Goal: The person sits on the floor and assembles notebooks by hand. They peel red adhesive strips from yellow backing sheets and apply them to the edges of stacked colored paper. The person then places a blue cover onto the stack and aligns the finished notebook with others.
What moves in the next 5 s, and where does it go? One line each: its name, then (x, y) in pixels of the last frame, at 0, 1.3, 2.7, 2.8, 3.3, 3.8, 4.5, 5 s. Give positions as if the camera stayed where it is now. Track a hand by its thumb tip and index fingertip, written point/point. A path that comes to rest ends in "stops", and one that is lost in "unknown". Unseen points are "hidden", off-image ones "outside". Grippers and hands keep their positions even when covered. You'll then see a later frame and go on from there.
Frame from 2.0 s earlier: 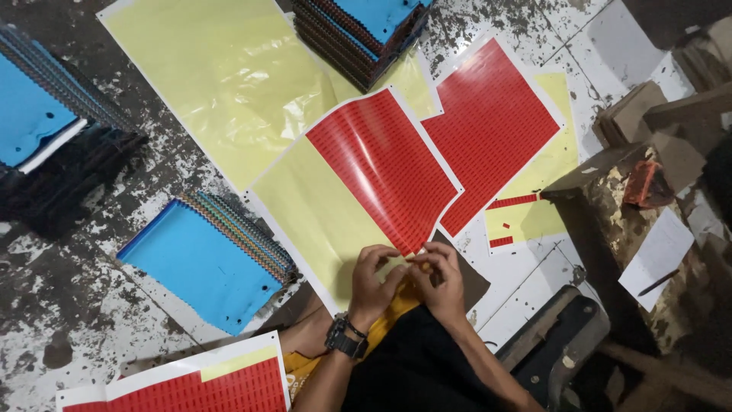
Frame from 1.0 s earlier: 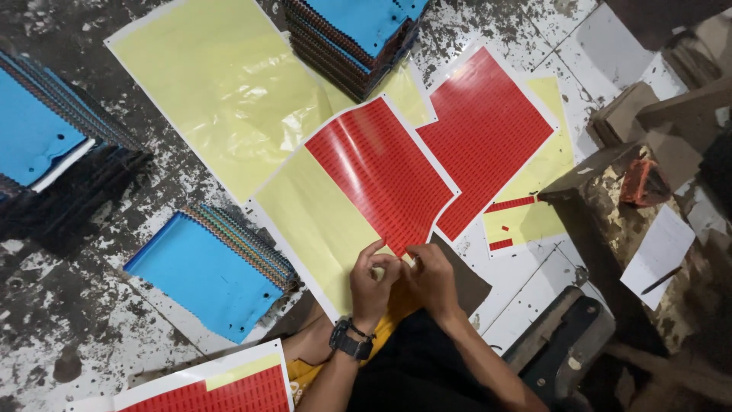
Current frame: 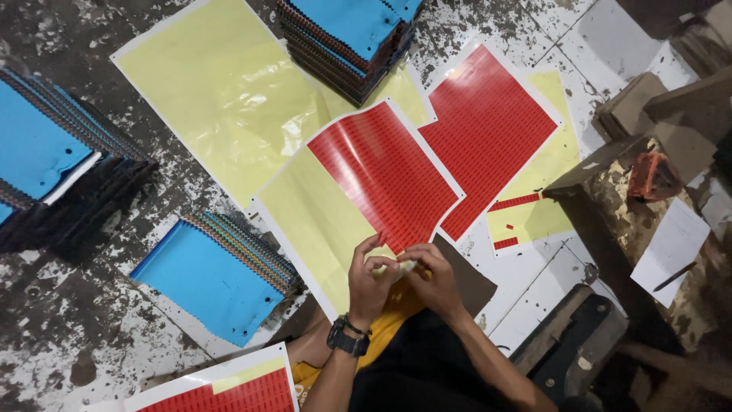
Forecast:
small red sticker: hidden (376, 247) (375, 243) (376, 243) (376, 245) (378, 241) (184, 329) (177, 328)
small red sticker: hidden (361, 229) (342, 225) (341, 225) (343, 228) (344, 227) hidden hidden
small red sticker: hidden (356, 223) (332, 226) (330, 227) (333, 230) (332, 229) hidden hidden
left hand: (397, 263)/(376, 236) (382, 250)/(358, 230) (332, 246)/(331, 229) (332, 247)/(331, 231) (335, 249)/(333, 232) (335, 246)/(331, 231) (154, 347)/(188, 326) (135, 362)/(172, 329)
right hand: (399, 270)/(398, 257) (392, 246)/(401, 248) (360, 296)/(366, 292) (360, 287)/(371, 272) (390, 241)/(395, 244) (370, 292)/(382, 281) (209, 313)/(197, 312) (197, 319)/(193, 320)

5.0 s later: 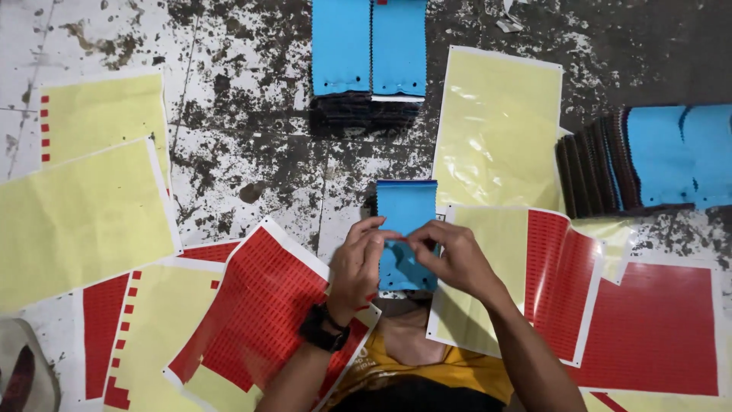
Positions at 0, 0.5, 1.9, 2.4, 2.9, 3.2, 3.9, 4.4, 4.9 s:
small red sticker: (401, 239) (387, 192) hidden hidden hidden hidden hidden hidden hidden
small red sticker: hidden hidden hidden hidden hidden hidden hidden (384, 204) (388, 189)
left hand: (378, 235)/(398, 237) (376, 238)/(376, 228) (355, 201)/(361, 178) (373, 203)/(386, 184) (360, 207)/(373, 198) (366, 200)/(383, 191) (350, 199)/(362, 183) (369, 203)/(384, 185) (358, 205)/(373, 195)
right hand: (411, 245)/(407, 244) (394, 198)/(391, 195) (398, 196)/(403, 198) (392, 201)/(391, 196) (395, 191)/(395, 190) (391, 190)/(392, 188) (400, 191)/(402, 191) (393, 210)/(389, 204) (396, 192)/(393, 193)

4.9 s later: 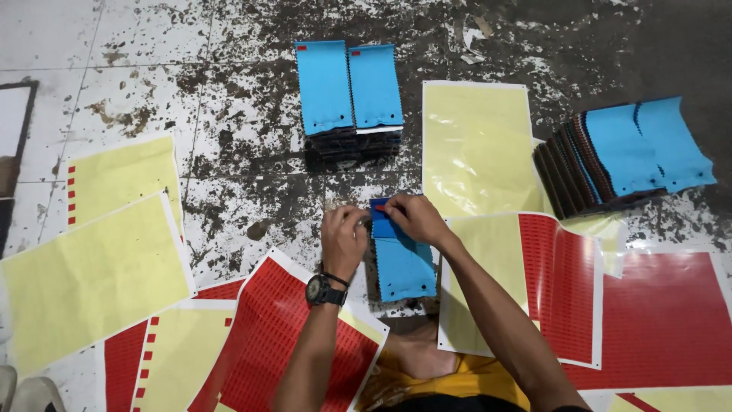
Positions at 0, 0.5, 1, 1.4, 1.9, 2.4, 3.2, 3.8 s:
small red sticker: hidden hidden hidden (375, 223) (380, 215) (378, 205) hidden hidden
left hand: (354, 224)/(366, 214) (364, 224)/(375, 211) (348, 222)/(356, 201) (363, 223)/(367, 200) (365, 219)/(376, 201) (362, 222)/(375, 213) (354, 215)/(356, 201) (379, 202)/(382, 195)
right hand: (387, 209)/(384, 210) (385, 212)/(385, 209) (391, 201)/(395, 204) (393, 228)/(391, 224) (388, 217)/(387, 218) (386, 208)/(387, 209) (395, 214)/(397, 213) (383, 229)/(379, 229)

